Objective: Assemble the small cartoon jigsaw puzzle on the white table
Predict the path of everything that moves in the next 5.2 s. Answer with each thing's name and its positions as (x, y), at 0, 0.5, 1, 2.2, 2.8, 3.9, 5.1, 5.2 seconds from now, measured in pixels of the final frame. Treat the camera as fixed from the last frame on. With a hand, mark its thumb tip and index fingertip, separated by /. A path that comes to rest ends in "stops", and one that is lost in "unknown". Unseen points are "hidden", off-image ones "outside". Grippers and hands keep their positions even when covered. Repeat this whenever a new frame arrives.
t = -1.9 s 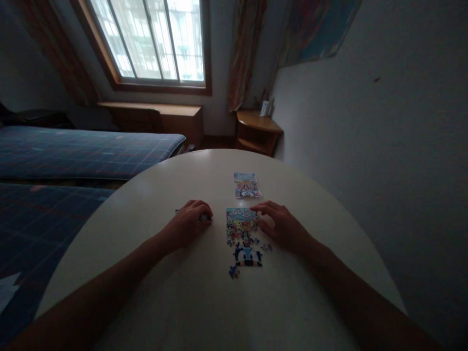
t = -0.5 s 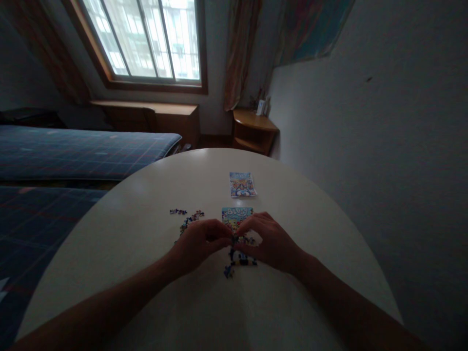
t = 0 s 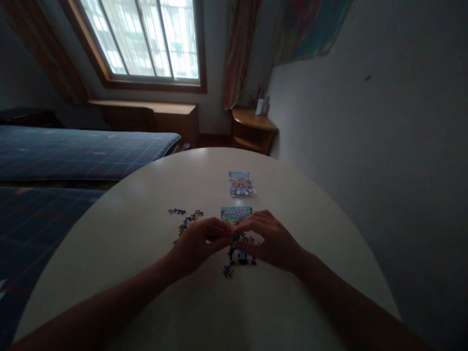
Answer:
multicolored jigsaw edge piece: (233, 234) (257, 222) (255, 225) stops
left hand: (232, 241)/(231, 235) (230, 255)/(242, 237) (228, 264)/(245, 246) (227, 262)/(245, 246) (212, 227)/(218, 224) (172, 213)/(173, 212) (182, 224)/(177, 224) (182, 228)/(178, 224)
right hand: (235, 245)/(235, 233) (258, 227)/(254, 221) (258, 231)/(252, 224) (260, 230)/(252, 226) (262, 222)/(256, 223) stops

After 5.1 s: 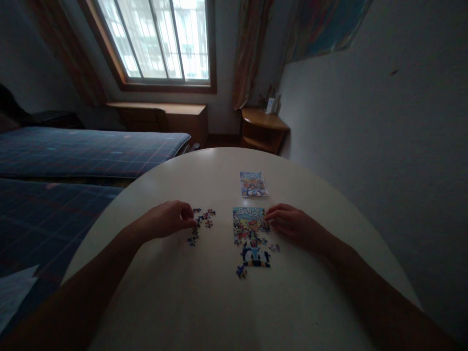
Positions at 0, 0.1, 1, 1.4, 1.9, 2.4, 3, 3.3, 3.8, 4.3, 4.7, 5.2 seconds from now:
dark blue patterned jigsaw piece: hidden hidden (201, 230) (235, 234) (254, 221) (271, 211) (275, 212) (276, 213) hidden hidden hidden (278, 215)
small colorful jigsaw piece: hidden hidden hidden hidden hidden hidden (209, 224) (209, 227) (235, 238) (263, 229) (261, 230) (259, 232)
left hand: (195, 223)/(190, 223) (195, 226)/(191, 223) (197, 229)/(199, 228) (235, 236)/(234, 236) (245, 243)/(243, 232) (202, 210)/(202, 214) (208, 226)/(209, 224) (206, 228)/(208, 227) (230, 237)/(230, 240) (242, 245)/(247, 239) (243, 255)/(253, 244) (243, 255)/(254, 244)
right hand: (273, 224)/(265, 223) (273, 223)/(265, 223) (274, 222)/(266, 222) (253, 242)/(247, 232) (247, 245)/(243, 237) (273, 217)/(268, 211) (277, 216)/(273, 211) (279, 217)/(275, 214) (252, 238)/(251, 233) (267, 231)/(260, 230) (265, 232)/(260, 232) (263, 233)/(259, 235)

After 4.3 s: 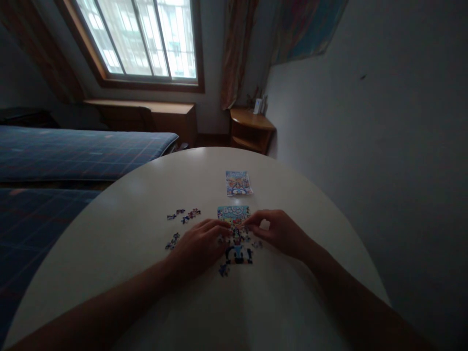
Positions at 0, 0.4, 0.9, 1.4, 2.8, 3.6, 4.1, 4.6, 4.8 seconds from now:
dark blue patterned jigsaw piece: hidden hidden (262, 212) hidden (262, 213) (255, 217) (253, 219) (259, 219) (261, 217)
left hand: (226, 243)/(231, 237) (227, 253)/(238, 242) (227, 253)/(238, 242) (227, 253)/(239, 242) (226, 254)/(237, 242) (226, 253)/(238, 241) (226, 253)/(237, 242) (197, 218)/(200, 209) (182, 211)/(182, 205)
right hand: (250, 228)/(244, 228) (249, 229)/(244, 230) (247, 230)/(243, 233) (243, 232)/(239, 231) (264, 220)/(261, 213) (258, 221)/(253, 219) (256, 221)/(254, 220) (260, 219)/(258, 219) (263, 216)/(261, 215)

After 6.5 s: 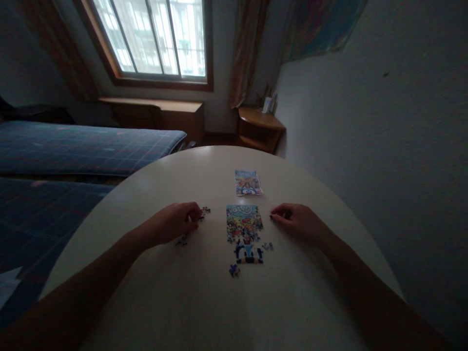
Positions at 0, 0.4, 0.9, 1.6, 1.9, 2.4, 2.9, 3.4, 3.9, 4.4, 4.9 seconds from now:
small colorful jigsaw piece: (200, 218) (201, 219) (198, 219) (234, 233) (237, 233) (243, 234) (253, 237) stops
left hand: (195, 223)/(197, 220) (200, 222)/(198, 220) (198, 223)/(200, 218) (231, 237)/(232, 224) (241, 240)/(233, 217) (239, 238)/(237, 229) (239, 258)/(245, 258) stops
right hand: (273, 216)/(271, 217) (273, 216)/(271, 215) (273, 216)/(271, 215) (241, 244)/(234, 232) (241, 249)/(236, 242) (250, 241)/(244, 240) (259, 239)/(254, 242) (260, 239)/(253, 243) (257, 240)/(249, 243) (257, 248)/(254, 244) (260, 246)/(256, 244)

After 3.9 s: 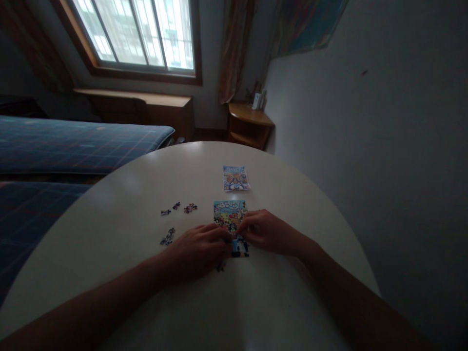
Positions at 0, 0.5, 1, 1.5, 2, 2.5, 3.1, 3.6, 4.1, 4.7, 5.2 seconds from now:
pink and dark jigsaw piece: (193, 207) (193, 207) (193, 207) (193, 207) (193, 207) (193, 207) (193, 207) (197, 210) (201, 216) (224, 225) (226, 226)
left hand: (226, 252)/(231, 253) (226, 252)/(233, 253) (226, 253)/(233, 252) (226, 252)/(233, 253) (178, 217)/(176, 220) (172, 226)/(174, 220) (183, 212)/(186, 212) (192, 212)/(195, 208) (199, 215)/(198, 217) (219, 227)/(221, 229) (220, 229)/(223, 230)
right hand: (244, 234)/(236, 238) (244, 242)/(241, 239) (247, 240)/(243, 238) (242, 236)/(237, 216) (248, 214)/(245, 199) (252, 210)/(249, 198) (253, 208)/(249, 198) (253, 209)/(249, 198) (252, 210)/(248, 199) (235, 229)/(230, 223) (232, 230)/(225, 229)

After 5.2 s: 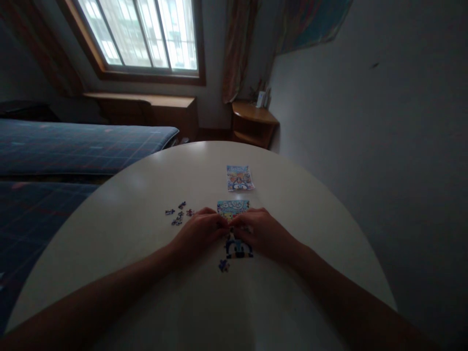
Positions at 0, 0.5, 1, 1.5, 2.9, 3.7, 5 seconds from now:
left hand: (224, 229)/(227, 230) (227, 231)/(230, 232) (226, 236)/(230, 236) (225, 240)/(230, 237) (170, 214)/(169, 214) (180, 206)/(182, 205) (179, 219)/(181, 215)
right hand: (236, 230)/(229, 229) (235, 233)/(229, 232) (240, 233)/(234, 233) (245, 231)/(240, 231) (259, 214)/(252, 213) stops

